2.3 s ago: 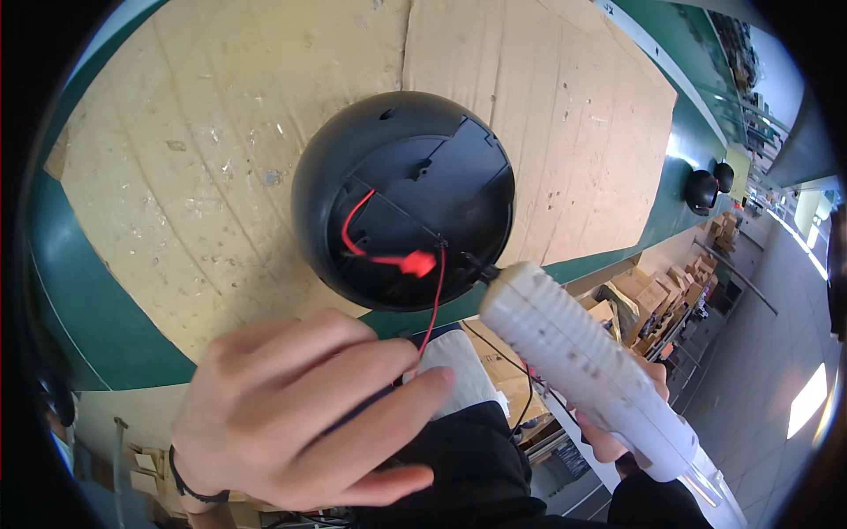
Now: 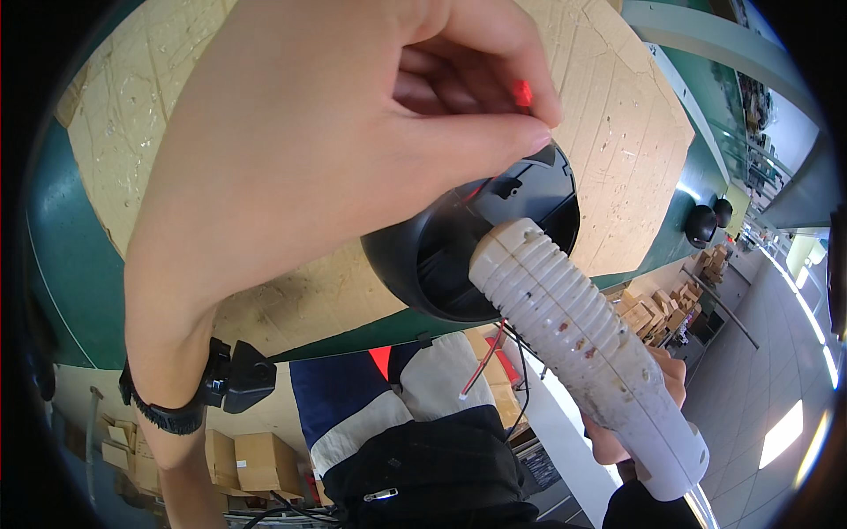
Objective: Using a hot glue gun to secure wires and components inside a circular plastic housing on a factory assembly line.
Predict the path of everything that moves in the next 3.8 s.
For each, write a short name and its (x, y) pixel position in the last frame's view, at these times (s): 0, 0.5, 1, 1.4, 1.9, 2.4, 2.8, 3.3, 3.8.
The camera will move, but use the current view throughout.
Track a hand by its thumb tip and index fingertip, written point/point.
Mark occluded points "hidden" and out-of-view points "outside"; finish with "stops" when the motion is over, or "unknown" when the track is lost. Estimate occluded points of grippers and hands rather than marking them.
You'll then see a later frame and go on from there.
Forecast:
round black plastic housing with red wires: (470, 231) (470, 231) (470, 231) (470, 231) (470, 231) (470, 231) (486, 212) (366, 213) (561, 306)
white hot glue gun: (589, 352) (591, 353) (593, 355) (594, 356) (598, 362) (603, 352) (685, 371) (612, 199) (599, 167)

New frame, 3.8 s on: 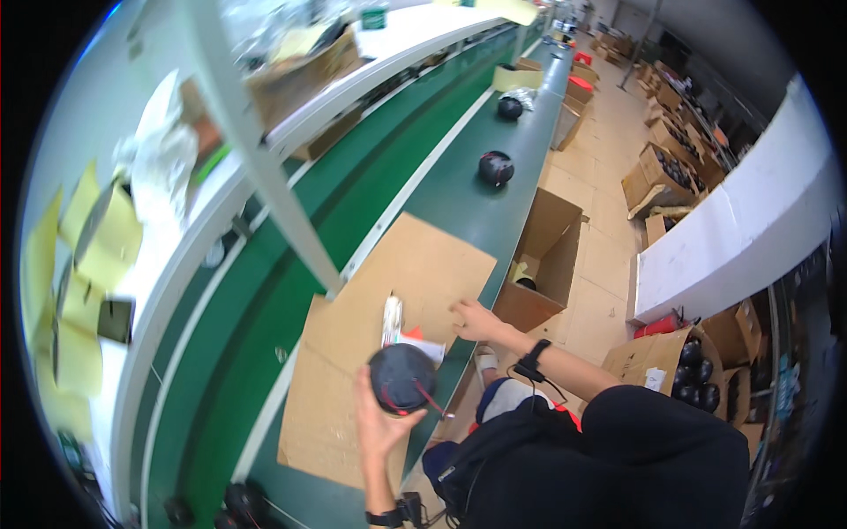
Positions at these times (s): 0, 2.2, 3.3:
round black plastic housing with red wires: (402, 378) (493, 189) (529, 168)
left hand: (424, 413)/(366, 367) (489, 233)/(449, 215) (492, 235)/(481, 212)
right hand: (456, 327)/(453, 308) (518, 166)/(528, 151) (520, 178)/(523, 173)

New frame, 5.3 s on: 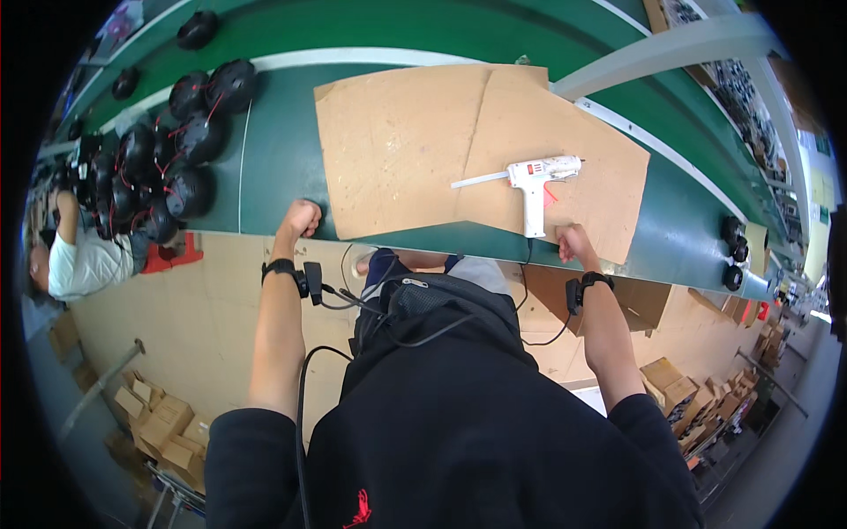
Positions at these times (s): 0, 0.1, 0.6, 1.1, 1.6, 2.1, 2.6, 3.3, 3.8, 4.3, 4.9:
white hot glue gun: (537, 180) (537, 180) (537, 180) (537, 180) (537, 180) (537, 180) (537, 180) (539, 179) (544, 177) (595, 187) (566, 201)
round black plastic housing with red wires: (197, 29) (197, 29) (197, 29) (197, 29) (197, 29) (197, 29) (197, 29) (203, 20) outside (374, 110) (402, 133)
left hand: (313, 212)/(315, 217) (310, 212)/(313, 217) (316, 217)/(319, 222) (318, 214)/(320, 220) (313, 215)/(318, 220) (318, 214)/(322, 219) (272, 119)/(280, 119) (233, 36)/(226, 20) (258, 11)/(251, 4) (362, 145)/(371, 137) (387, 159)/(391, 140)
right hand: (559, 232)/(561, 245) (559, 230)/(560, 244) (556, 234)/(559, 245) (556, 232)/(559, 242) (551, 231)/(555, 241) (553, 232)/(556, 240) (559, 232)/(557, 241) (535, 232)/(562, 214) (536, 220)/(568, 207) (569, 212)/(580, 199) (547, 226)/(549, 214)

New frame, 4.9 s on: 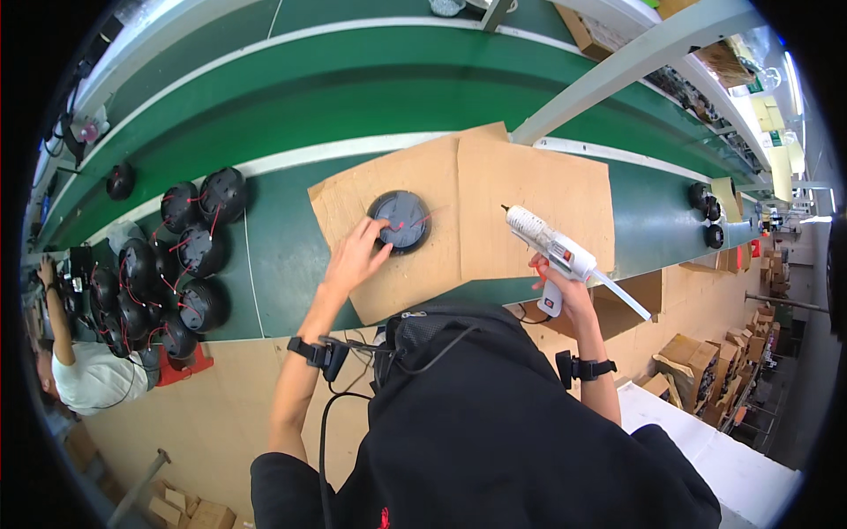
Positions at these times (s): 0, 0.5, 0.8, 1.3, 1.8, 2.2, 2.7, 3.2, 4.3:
white hot glue gun: (552, 246) (448, 200) (412, 188) (403, 183) (400, 188) (398, 187) (396, 187) (399, 193) (402, 202)
left hand: (389, 247)/(388, 229) (375, 210)/(374, 206) (374, 211)/(373, 211) (375, 249)/(376, 242) (374, 250)/(376, 242) (373, 248)/(376, 242) (374, 248)/(376, 241) (369, 222)/(370, 217) (375, 209)/(377, 205)
right hand: (539, 266)/(538, 256) (478, 262)/(474, 254) (444, 253)/(449, 250) (441, 244)/(445, 235) (443, 246)/(446, 235) (441, 245)/(444, 236) (439, 244)/(441, 236) (443, 246)/(445, 238) (448, 257)/(452, 247)

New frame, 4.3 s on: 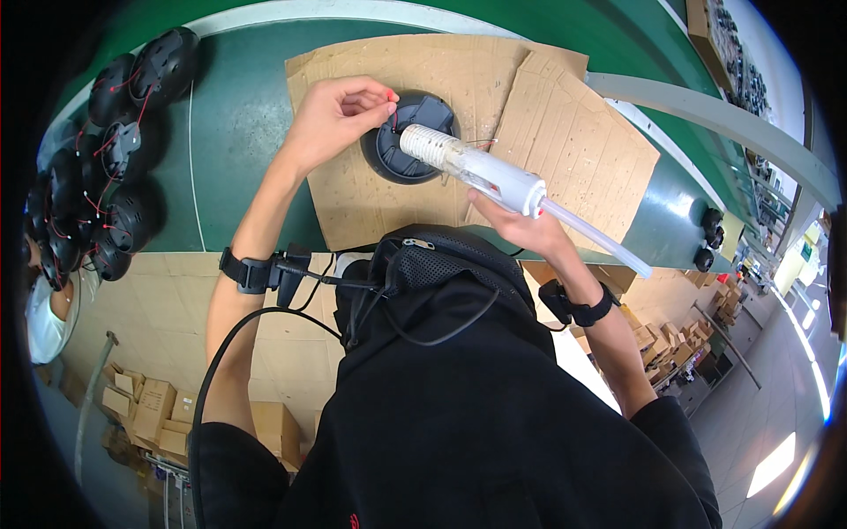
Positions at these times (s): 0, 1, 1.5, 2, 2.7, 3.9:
white hot glue gun: (474, 171) (478, 201) (493, 224) (489, 225) (489, 215) (489, 214)
left hand: (389, 109)/(393, 102) (365, 100)/(364, 102) (467, 145)/(461, 127) (467, 140)/(464, 130) (466, 125)/(459, 122) (464, 127)/(457, 123)
right hand: (469, 203)/(475, 187) (485, 226)/(488, 217) (505, 263)/(506, 231) (499, 261)/(501, 229) (497, 255)/(505, 232) (499, 254)/(514, 240)

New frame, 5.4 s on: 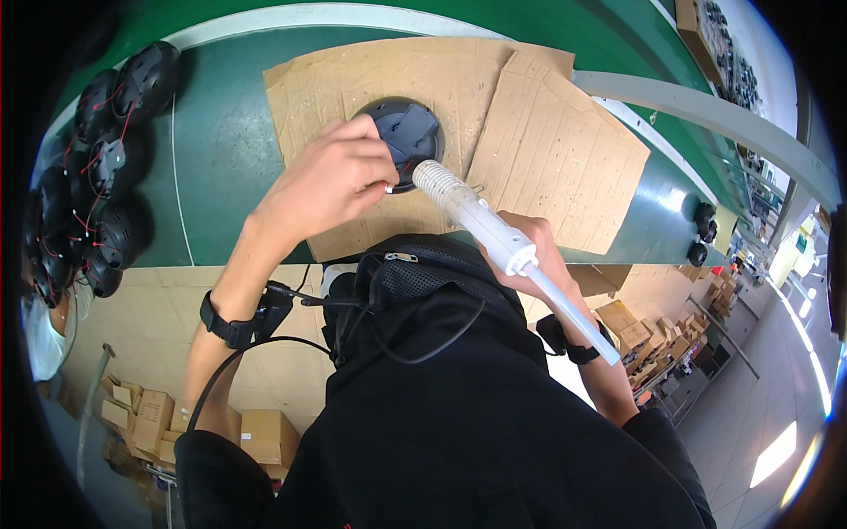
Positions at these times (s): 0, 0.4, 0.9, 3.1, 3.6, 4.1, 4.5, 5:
white hot glue gun: (476, 218) (484, 219) (480, 217) (484, 211) (472, 194) (516, 185) (533, 167) (513, 146)
left hand: (379, 191)/(388, 183) (387, 138)/(392, 123) (379, 217)/(389, 206) (378, 188)/(401, 99) (376, 189)/(401, 102) (376, 192)/(399, 103) (376, 191)/(402, 100) (361, 181)/(374, 77)
right hand: (484, 243)/(498, 243) (484, 244)/(493, 240) (482, 241)/(491, 237) (486, 239)/(491, 231) (487, 236)/(499, 227) (508, 216)/(517, 212) (527, 193)/(544, 179) (500, 177)/(528, 155)

